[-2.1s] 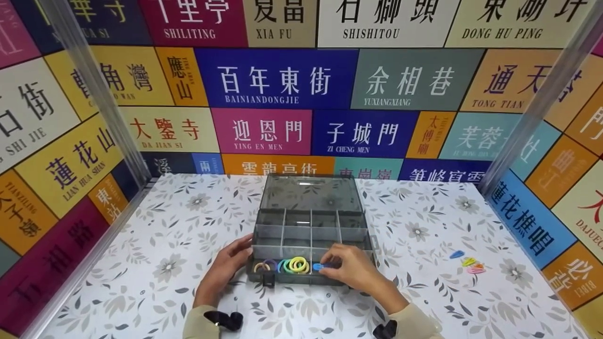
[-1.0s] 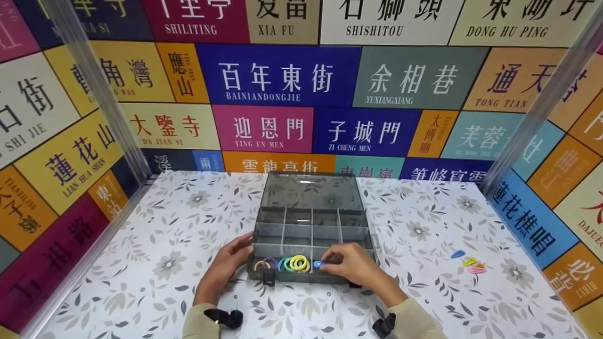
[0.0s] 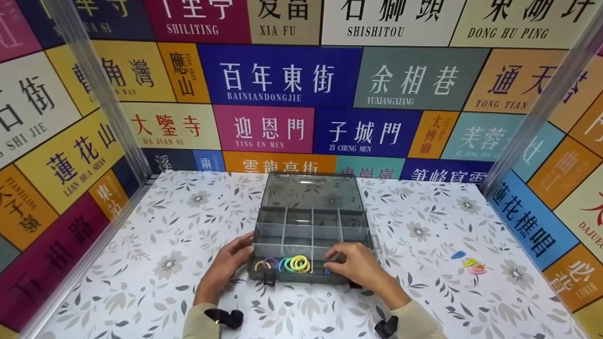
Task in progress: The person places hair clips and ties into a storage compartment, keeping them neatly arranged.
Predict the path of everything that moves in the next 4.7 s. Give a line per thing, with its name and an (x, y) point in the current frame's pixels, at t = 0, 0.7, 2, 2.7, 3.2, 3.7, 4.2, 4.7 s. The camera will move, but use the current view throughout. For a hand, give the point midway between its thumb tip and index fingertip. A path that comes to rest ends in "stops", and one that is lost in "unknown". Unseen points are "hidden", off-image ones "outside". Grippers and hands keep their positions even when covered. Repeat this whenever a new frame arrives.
blue hair clip: (458, 254) (458, 254) (458, 254) (458, 254) (459, 255) (455, 254) (451, 250) (443, 238)
right hand: (331, 257) (364, 239) (464, 239) (464, 248) (465, 251) (463, 254) (460, 251) (449, 238)

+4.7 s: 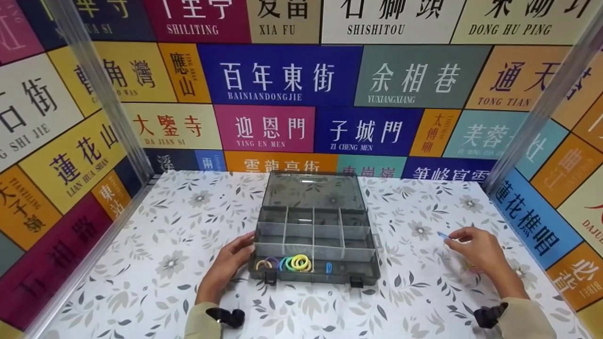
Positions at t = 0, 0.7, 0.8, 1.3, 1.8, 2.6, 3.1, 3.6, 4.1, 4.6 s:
blue hair clip: (444, 236) (416, 237) (412, 240) (399, 243) (380, 248) (348, 254) (337, 254) (337, 256) (336, 258) (337, 268)
right hand: (451, 236) (424, 237) (420, 238) (407, 243) (389, 247) (356, 253) (344, 253) (344, 256) (344, 258) (351, 251)

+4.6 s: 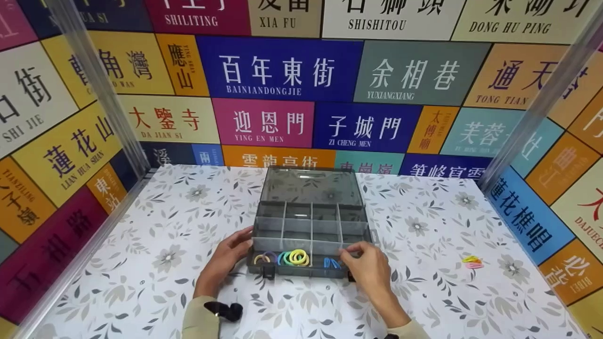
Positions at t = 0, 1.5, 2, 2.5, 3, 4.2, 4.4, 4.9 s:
right hand: (349, 246) (430, 230) (467, 239) (479, 255) (479, 260) (473, 263) (471, 264) (468, 265)

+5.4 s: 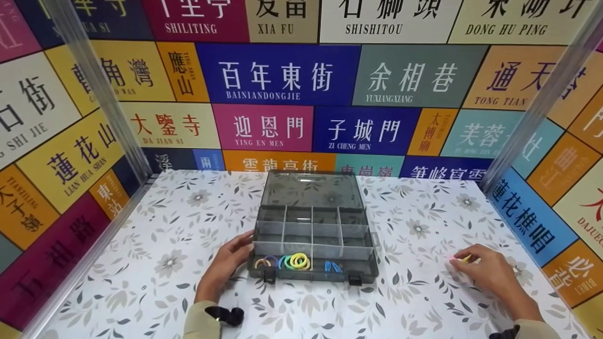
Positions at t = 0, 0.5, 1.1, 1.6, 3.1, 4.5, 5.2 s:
pink hair clip: (452, 259) (435, 252) (407, 251) (384, 250) (347, 253) (343, 265) (343, 265)
right hand: (457, 256) (439, 248) (412, 246) (389, 245) (354, 251) (375, 245) (424, 238)

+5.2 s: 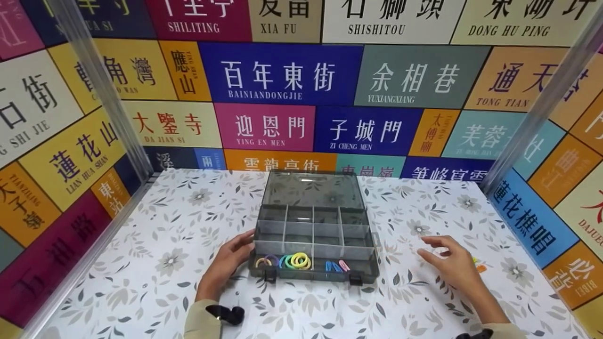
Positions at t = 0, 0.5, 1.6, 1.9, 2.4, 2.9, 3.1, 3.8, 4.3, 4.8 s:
yellow hair clip: (475, 261) (475, 261) (475, 261) (469, 261) (464, 258) (461, 254) (458, 249) (442, 234) (421, 232) (400, 237)
right hand: (425, 238) (456, 238) (474, 254) (474, 254) (472, 256) (468, 253) (466, 248) (447, 232) (429, 230) (406, 235)

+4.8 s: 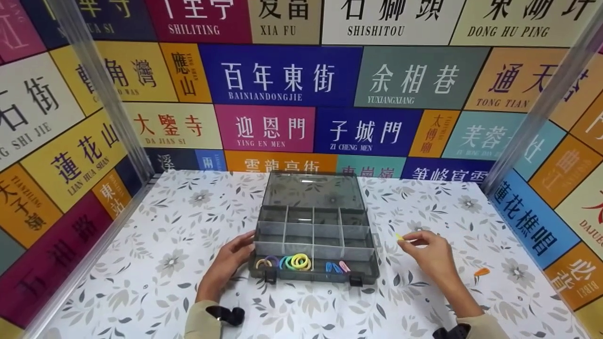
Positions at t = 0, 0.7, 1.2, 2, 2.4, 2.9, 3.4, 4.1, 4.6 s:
yellow hair clip: (399, 238) (368, 246) (359, 249) (356, 252) (357, 253) (355, 267) stops
right hand: (406, 235) (377, 246) (367, 249) (363, 254) (363, 255) (370, 251) (394, 247) (425, 247) (456, 251)

